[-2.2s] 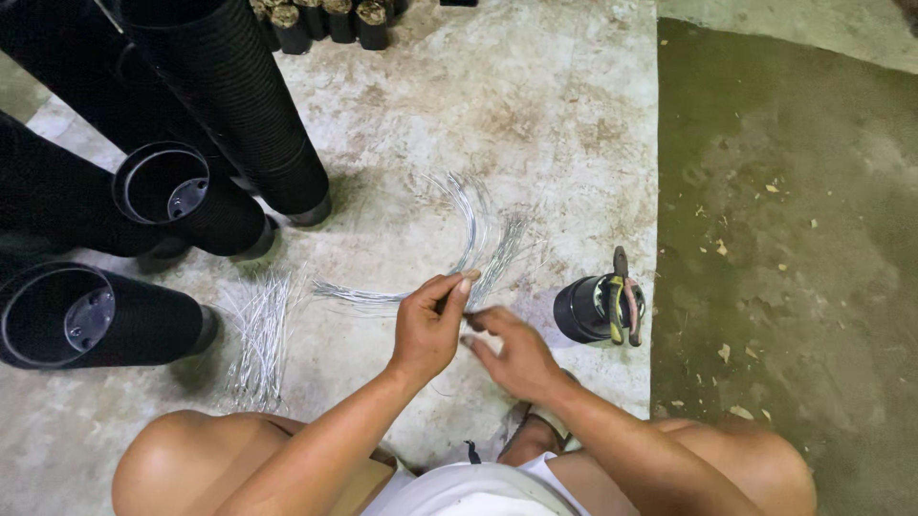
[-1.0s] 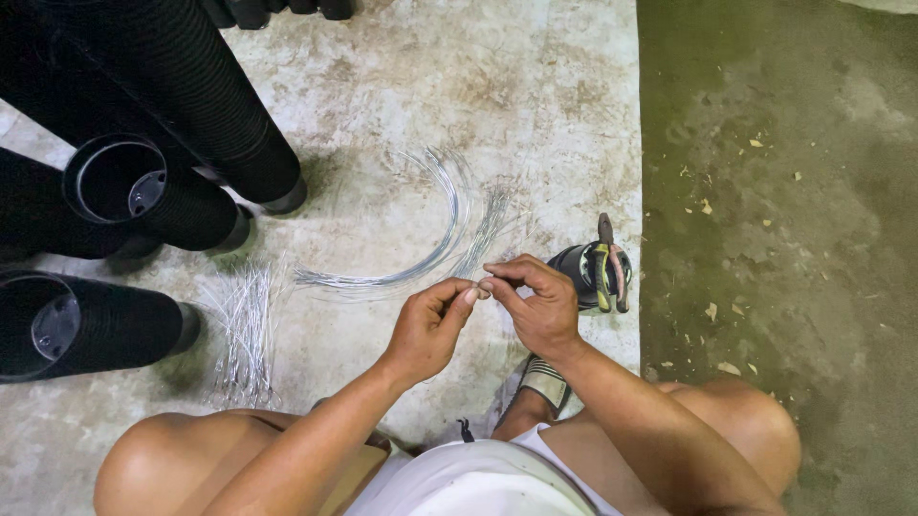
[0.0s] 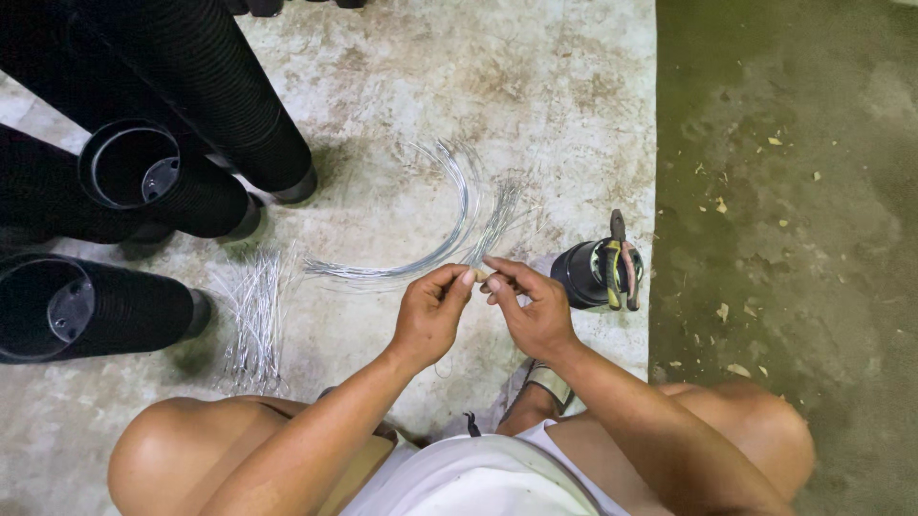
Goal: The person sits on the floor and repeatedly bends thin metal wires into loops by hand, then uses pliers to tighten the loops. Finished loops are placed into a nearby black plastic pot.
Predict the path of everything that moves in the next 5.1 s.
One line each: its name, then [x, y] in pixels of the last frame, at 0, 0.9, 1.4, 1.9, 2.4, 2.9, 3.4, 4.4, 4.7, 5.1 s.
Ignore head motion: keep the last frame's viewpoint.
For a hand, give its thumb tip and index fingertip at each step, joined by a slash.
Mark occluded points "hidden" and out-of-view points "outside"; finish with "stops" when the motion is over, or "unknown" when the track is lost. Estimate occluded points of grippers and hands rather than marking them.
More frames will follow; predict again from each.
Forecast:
thin metal wire strands: [473, 281] [432, 300] [445, 296] [451, 290] [412, 252] [467, 300] [467, 299] [473, 305] stops
left hand: [472, 276]/[482, 281] [381, 238]/[398, 247] [316, 267]/[335, 270] [335, 265]/[350, 258] [478, 302]/[474, 286] [481, 305]/[478, 293] [475, 300]/[477, 297] [478, 308]/[473, 324] [478, 311]/[471, 325] [482, 322]/[479, 324]
right hand: [491, 285]/[485, 264] [488, 321]/[486, 314] [532, 310]/[535, 304] [526, 303]/[527, 300] [506, 285]/[509, 288] [491, 302]/[494, 304] [494, 305]/[485, 302] [492, 319]/[492, 309] [495, 327]/[496, 306] [496, 325]/[491, 329]

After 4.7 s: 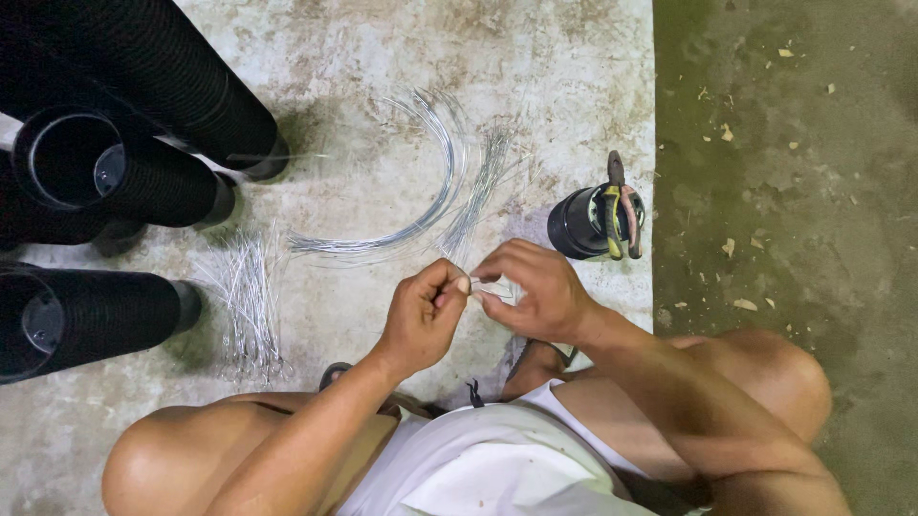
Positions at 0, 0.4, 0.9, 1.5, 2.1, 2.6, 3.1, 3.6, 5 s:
thin metal wire strands: [462, 284] [456, 285] [466, 288] [453, 280] [464, 287] [468, 284] [561, 254] [523, 217] [365, 185]
left hand: [465, 285]/[460, 300] [467, 298]/[464, 301] [467, 290]/[465, 308] [464, 298]/[462, 299] [468, 293]/[466, 299] [469, 285]/[460, 282] [479, 307]/[474, 307] [445, 267]/[457, 267] [363, 235]/[389, 226]
right hand: [483, 301]/[481, 279] [486, 297]/[482, 302] [492, 307]/[483, 290] [482, 297]/[479, 298] [484, 296]/[483, 286] [491, 267]/[502, 290] [648, 167]/[656, 197] [627, 151]/[609, 163] [413, 324]/[405, 320]

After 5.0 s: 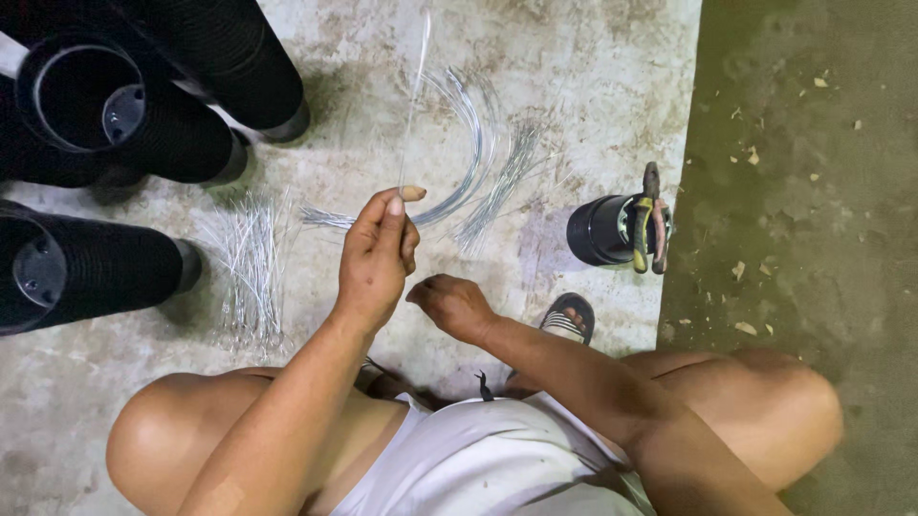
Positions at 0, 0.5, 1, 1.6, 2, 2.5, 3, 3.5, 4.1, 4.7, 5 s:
thin metal wire strands: [406, 151] [504, 183] [545, 192] [550, 185] [560, 195] [535, 226] [502, 188] [455, 172] [471, 149] [535, 220] [515, 216]
left hand: [397, 202]/[423, 198] [440, 226]/[455, 230] [468, 247]/[482, 261] [471, 255]/[478, 270] [482, 263]/[495, 276] [492, 273]/[516, 280] [465, 237]/[494, 243] [438, 210]/[467, 209] [441, 215]/[460, 227] [465, 269]/[474, 292] [469, 251]/[466, 254]
right hand: [421, 301]/[414, 297] [567, 142]/[568, 132] [633, 134]/[648, 113] [641, 132]/[652, 108] [640, 130]/[655, 113] [628, 128]/[643, 115] [618, 131]/[625, 123] [437, 318]/[461, 263] [451, 314]/[465, 263] [624, 156]/[611, 158] [579, 186]/[569, 189]

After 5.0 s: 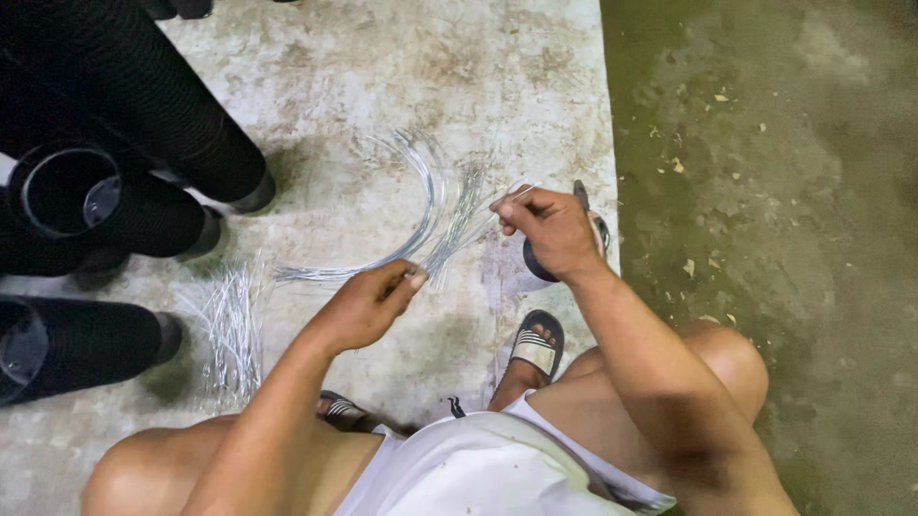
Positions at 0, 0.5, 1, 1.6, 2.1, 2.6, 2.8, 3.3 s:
thin metal wire strands: [456, 244] [421, 266] [406, 281] [414, 279] [419, 279] [412, 270] [415, 279] [438, 307]
left hand: [419, 282]/[419, 285] [428, 270]/[433, 259] [431, 272]/[431, 260] [438, 277]/[437, 272] [440, 279]/[442, 277] [428, 266]/[430, 269] [430, 275]/[426, 270] [450, 315]/[451, 313]
right hand: [506, 209]/[499, 214] [452, 252]/[447, 257] [464, 250]/[462, 258] [478, 252]/[467, 250] [470, 256]/[467, 255] [442, 280]/[443, 273] [442, 296]/[441, 290] [466, 295]/[463, 295]

